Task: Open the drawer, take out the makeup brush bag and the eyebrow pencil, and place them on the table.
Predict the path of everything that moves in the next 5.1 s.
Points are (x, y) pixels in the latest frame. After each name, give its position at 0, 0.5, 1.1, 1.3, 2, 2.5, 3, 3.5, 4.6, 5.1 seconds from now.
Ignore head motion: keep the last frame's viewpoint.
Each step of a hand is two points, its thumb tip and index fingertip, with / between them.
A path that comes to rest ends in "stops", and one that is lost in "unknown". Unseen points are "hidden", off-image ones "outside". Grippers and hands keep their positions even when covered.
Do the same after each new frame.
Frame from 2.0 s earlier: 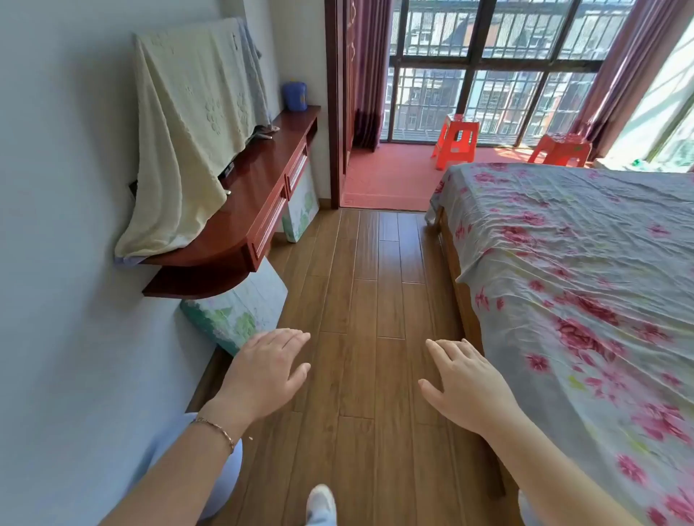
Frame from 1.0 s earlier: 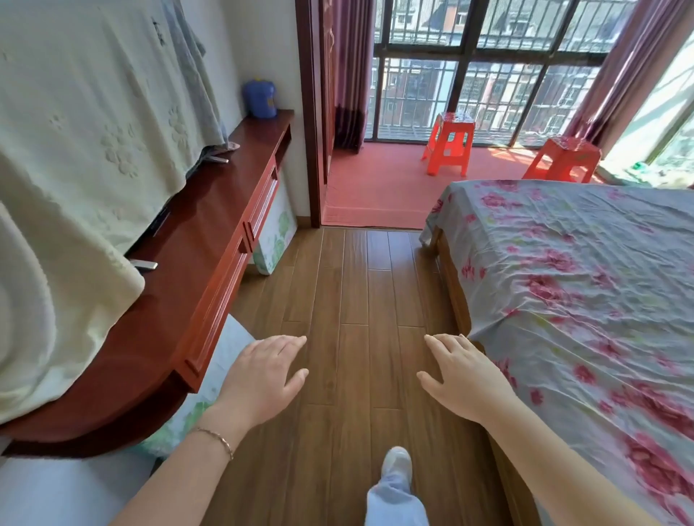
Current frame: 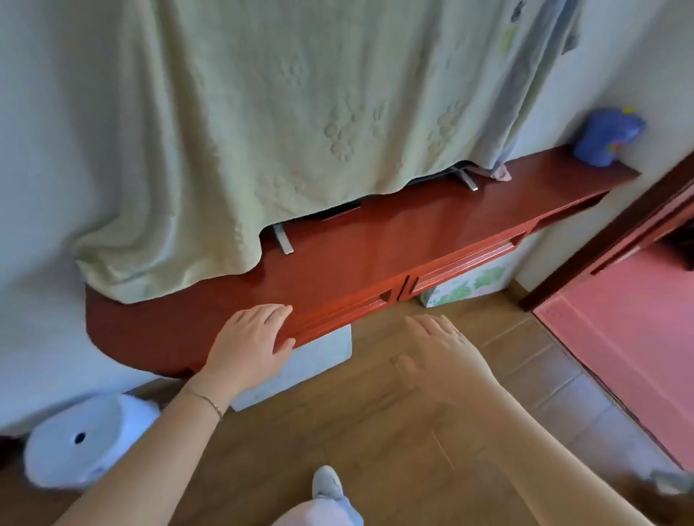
red wooden drawer: (331, 319) (331, 319) (331, 319) (331, 319) (321, 348) (335, 372) (341, 375) stops
dark brown eyebrow pencil: hidden hidden hidden hidden (333, 345) (333, 345) (333, 345) (333, 345) (339, 325) (341, 252)
thin pale pink eyebrow pencil: hidden hidden hidden hidden hidden (334, 338) (334, 338) (334, 338) (355, 330) (365, 247)
left hand: (294, 337)/(292, 304) (274, 331)/(263, 308) (270, 376)/(279, 374) (259, 378)/(271, 374) (263, 409)/(274, 392) (282, 452)/(288, 433) (283, 472)/(296, 469) (330, 352)/(335, 361) (337, 351)/(331, 353) (343, 255)/(333, 265)
right hand: (401, 347)/(403, 306) (359, 306)/(352, 273) (375, 322)/(365, 327) (372, 311)/(364, 314) (388, 338)/(378, 337) (410, 371)/(396, 366) (417, 388)/(405, 392) (356, 348)/(359, 357) (358, 339)/(363, 339) (358, 252)/(365, 256)

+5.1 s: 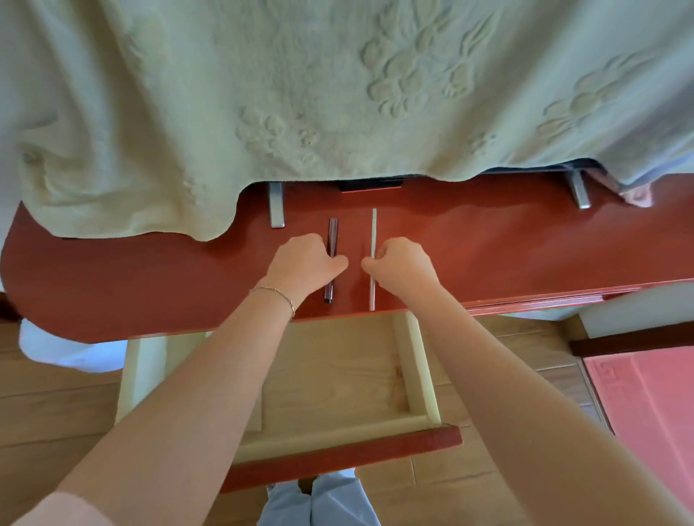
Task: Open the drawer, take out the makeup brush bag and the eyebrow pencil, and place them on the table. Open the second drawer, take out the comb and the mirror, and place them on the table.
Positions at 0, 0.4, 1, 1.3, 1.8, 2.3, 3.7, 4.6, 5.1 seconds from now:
red wooden drawer: (298, 407) (298, 407) (298, 407) (298, 407) (298, 407) (298, 407) (286, 412) (284, 330) (283, 329)
dark brown eyebrow pencil: (331, 260) (352, 248) (367, 247) stops
cream makeup brush bag: (256, 401) (256, 401) (256, 401) (256, 401) (232, 389) (282, 378) (318, 245) stops
left hand: (341, 257)/(325, 265) (359, 244)/(344, 252) (315, 283)/(313, 294) (218, 373)/(216, 370) (221, 383)/(228, 390) (268, 360)/(261, 369) (267, 500)/(274, 399) (230, 343)/(241, 309) (258, 345)/(255, 310)
right hand: (365, 259)/(374, 265) (378, 253)/(388, 259) (359, 270)/(366, 283) (268, 376)/(271, 378) (269, 377)/(268, 382) (333, 360)/(325, 368) (308, 484)/(301, 389) (316, 336)/(297, 286) (307, 329)/(302, 282)

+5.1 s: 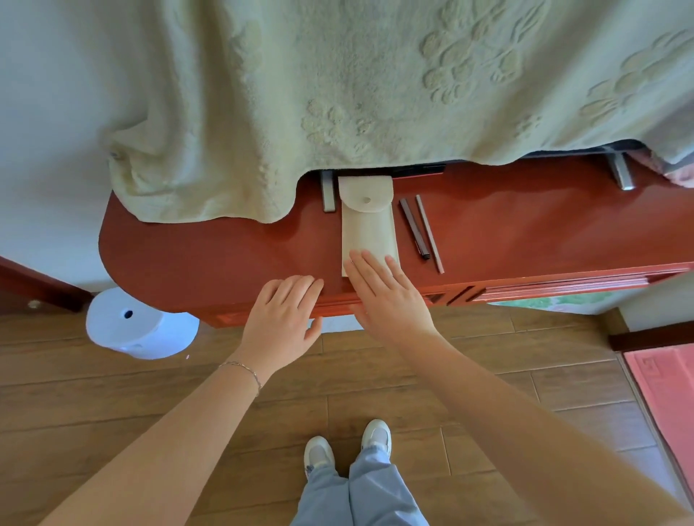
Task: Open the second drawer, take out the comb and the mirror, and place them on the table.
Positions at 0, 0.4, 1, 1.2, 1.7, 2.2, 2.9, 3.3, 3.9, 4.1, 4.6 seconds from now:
red wooden drawer: (564, 289) (564, 289) (564, 289) (564, 289) (564, 289) (564, 289) (568, 293) (597, 326) (607, 345) stops
yellow hand mirror: hidden hidden hidden hidden hidden hidden hidden (601, 290) (601, 290) (601, 290) (551, 295)
cream comb: hidden hidden hidden hidden hidden hidden hidden outside outside outside (617, 288)
left hand: (317, 316)/(313, 285) (473, 319)/(475, 289) (570, 308)/(561, 283) (564, 277)/(550, 256) (580, 259)/(560, 238) (553, 317)/(547, 303) (483, 307)/(492, 302) (516, 362)/(523, 349) (611, 409)/(604, 413) (666, 400)/(673, 393) (552, 319)/(523, 314)
right hand: (360, 303)/(356, 259) (548, 354)/(568, 317) (676, 373)/outside (667, 319)/(672, 284) (667, 266)/(649, 242) (646, 320)/(621, 303) (608, 296)/(594, 291) (637, 355)/(632, 347) (658, 408)/(641, 403) (688, 417)/(690, 417) (591, 296)/(601, 292)

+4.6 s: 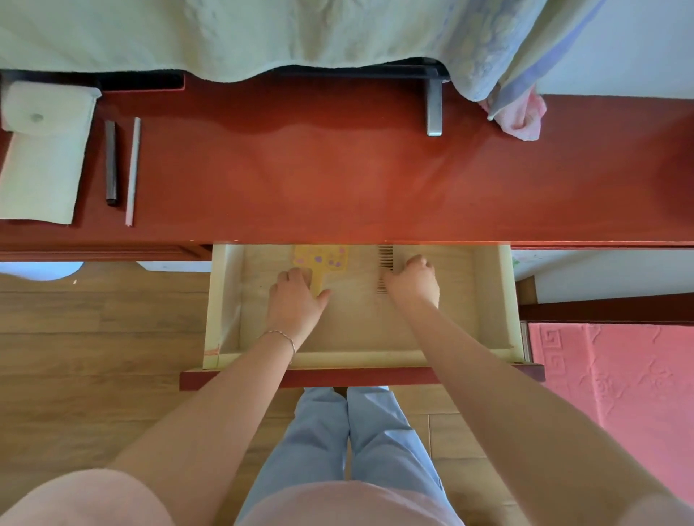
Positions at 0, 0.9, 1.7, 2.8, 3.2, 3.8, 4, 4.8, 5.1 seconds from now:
red wooden drawer: (360, 328) (360, 328) (360, 328) (360, 328) (360, 328) (364, 329) (365, 328) (362, 258) (362, 253)
yellow hand mirror: (320, 264) (333, 283) (307, 272) (204, 140) stops
cream comb: (389, 264) (387, 298) (368, 238) (277, 153) stops
left hand: (327, 290)/(303, 281) (332, 316)/(337, 316) (272, 308)/(284, 306) (206, 181)/(195, 165) (269, 209)/(259, 182) (348, 397)/(355, 299) (345, 395)/(355, 302) (329, 262)/(345, 221) (316, 242)/(347, 218)
right hand: (385, 268)/(411, 264) (399, 303)/(394, 306) (389, 241)/(381, 246) (295, 162)/(300, 142) (317, 180)/(321, 155) (381, 390)/(387, 300) (391, 394)/(393, 301) (394, 272)/(408, 206) (397, 254)/(407, 205)

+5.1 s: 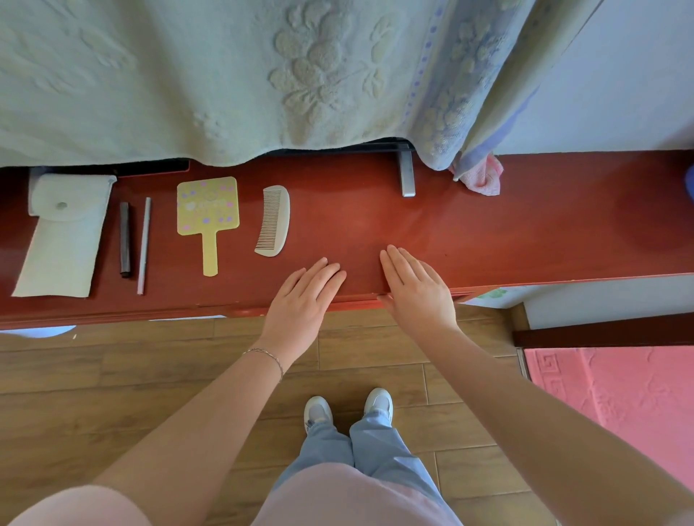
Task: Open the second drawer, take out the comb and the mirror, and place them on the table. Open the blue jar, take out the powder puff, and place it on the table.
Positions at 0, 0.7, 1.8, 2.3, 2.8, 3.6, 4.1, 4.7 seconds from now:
red wooden drawer: (352, 304) (385, 302) hidden hidden hidden hidden hidden hidden
left hand: (310, 297)/(336, 273) (371, 303)/(373, 267) outside outside outside outside (629, 184)/(611, 183) outside
right hand: (384, 302)/(390, 258) (440, 305)/(449, 260) outside outside outside outside outside outside

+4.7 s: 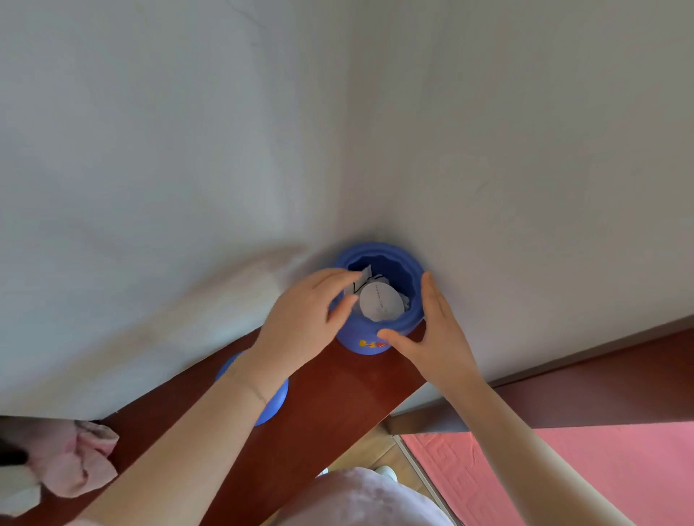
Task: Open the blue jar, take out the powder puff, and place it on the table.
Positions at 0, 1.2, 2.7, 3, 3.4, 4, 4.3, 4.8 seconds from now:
blue jar lid with yellow knob: (256, 390) (256, 390) (256, 390) (256, 390) (243, 391) (334, 286) (387, 282) (387, 284)
round white powder puff: (381, 302) (380, 289) (320, 395) stops
left hand: (353, 290)/(354, 271) (376, 267)/(380, 252) (299, 381)/(313, 362) (285, 381)/(293, 362) (246, 401)/(256, 379) (325, 282)/(334, 263) (376, 283)/(384, 269) (380, 284)/(387, 275)

